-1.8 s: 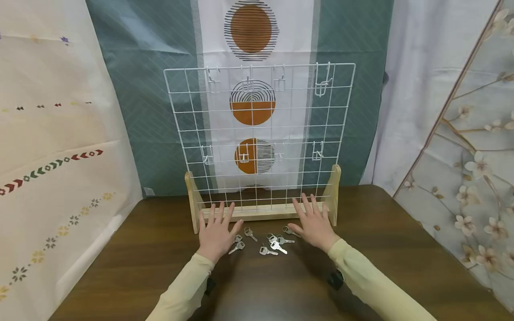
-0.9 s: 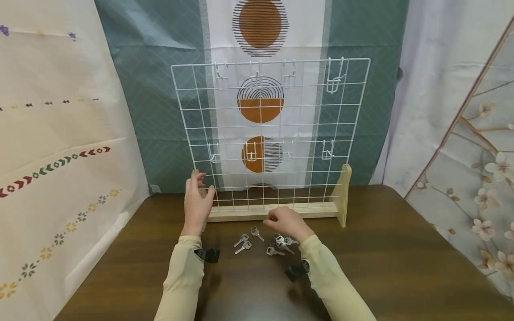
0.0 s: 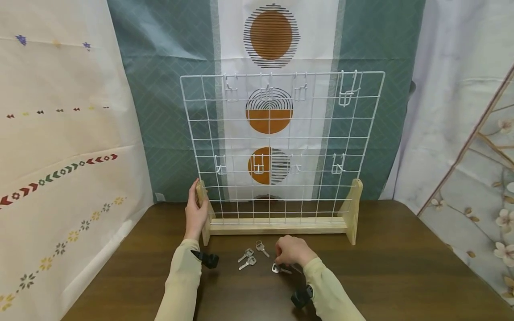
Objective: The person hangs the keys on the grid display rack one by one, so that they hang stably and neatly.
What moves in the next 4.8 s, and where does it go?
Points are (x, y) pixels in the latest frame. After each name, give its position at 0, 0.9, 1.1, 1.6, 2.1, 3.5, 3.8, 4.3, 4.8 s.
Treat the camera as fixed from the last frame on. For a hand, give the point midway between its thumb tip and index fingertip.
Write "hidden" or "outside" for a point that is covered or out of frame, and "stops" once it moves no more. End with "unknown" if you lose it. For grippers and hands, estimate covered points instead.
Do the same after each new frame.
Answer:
silver key with ring: (280, 269) (277, 247) (277, 222) (270, 198) (247, 138) (232, 103) stops
left hand: (199, 188) (199, 192) (199, 191) (198, 193) (196, 197) (197, 199) (196, 197) (198, 199) (200, 200)
right hand: (276, 264) (274, 236) (278, 217) (270, 189) (245, 127) (228, 82) (235, 98) (272, 199) (269, 231)

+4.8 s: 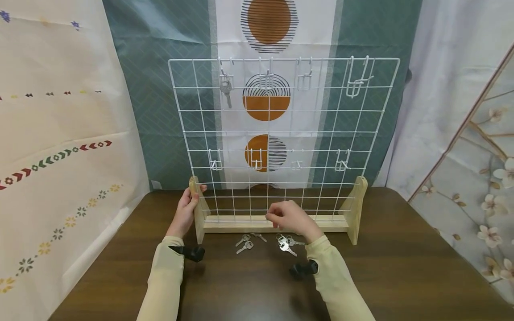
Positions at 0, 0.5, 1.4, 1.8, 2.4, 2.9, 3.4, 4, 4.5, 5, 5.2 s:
silver key with ring: (259, 236) (261, 237) (263, 239) (267, 220) (280, 200) (272, 147) (273, 96) (273, 86) (268, 90) stops
right hand: (265, 219) (253, 236) (254, 233) (266, 215) (276, 186) (269, 133) (272, 79) (273, 64) (276, 75) (265, 156) (255, 182)

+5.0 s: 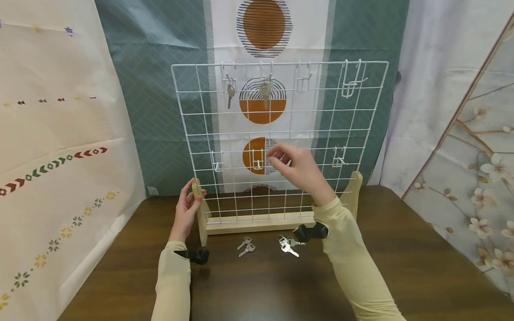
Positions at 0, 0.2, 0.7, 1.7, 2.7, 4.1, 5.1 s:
silver key with ring: (247, 250) (247, 250) (247, 250) (246, 251) (267, 226) (315, 89) (302, 93)
right hand: (267, 158) (257, 185) (251, 234) (249, 248) (263, 221) (315, 68) (316, 78)

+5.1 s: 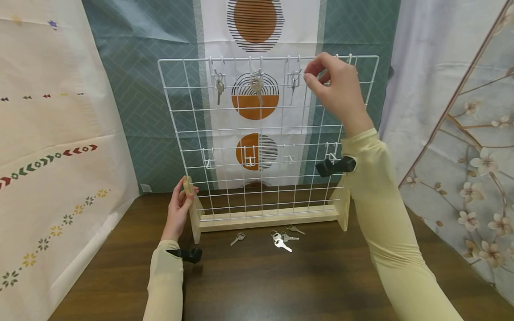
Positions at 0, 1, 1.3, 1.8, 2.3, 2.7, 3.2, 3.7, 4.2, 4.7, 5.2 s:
silver key with ring: (290, 238) (290, 238) (290, 238) (290, 238) (288, 236) (287, 236) (290, 226) (292, 210) (320, 140) (354, 84) (341, 87)
right hand: (306, 73) (276, 188) (272, 206) (271, 217) (279, 234) (281, 236) (286, 222) (291, 199) (317, 127) (358, 69) (358, 68)

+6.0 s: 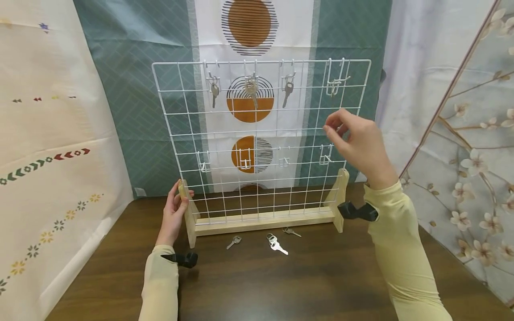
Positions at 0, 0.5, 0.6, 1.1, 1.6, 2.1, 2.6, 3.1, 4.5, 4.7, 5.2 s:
silver key with ring: (234, 242) (234, 242) (234, 242) (234, 242) (234, 242) (234, 242) (239, 244) (245, 237) (201, 175) stops
right hand: (326, 126) (299, 178) (295, 186) (276, 204) (236, 234) (231, 245) (242, 245) (243, 235) (200, 169) stops

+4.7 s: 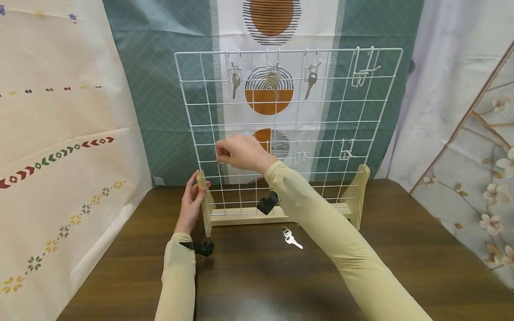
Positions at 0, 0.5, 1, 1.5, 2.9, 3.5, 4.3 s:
silver key with ring: (293, 241) (293, 241) (293, 241) (293, 241) (293, 241) (297, 236) (283, 194)
right hand: (216, 161) (216, 159) (223, 163) (254, 202) (286, 239) (293, 229) (278, 186)

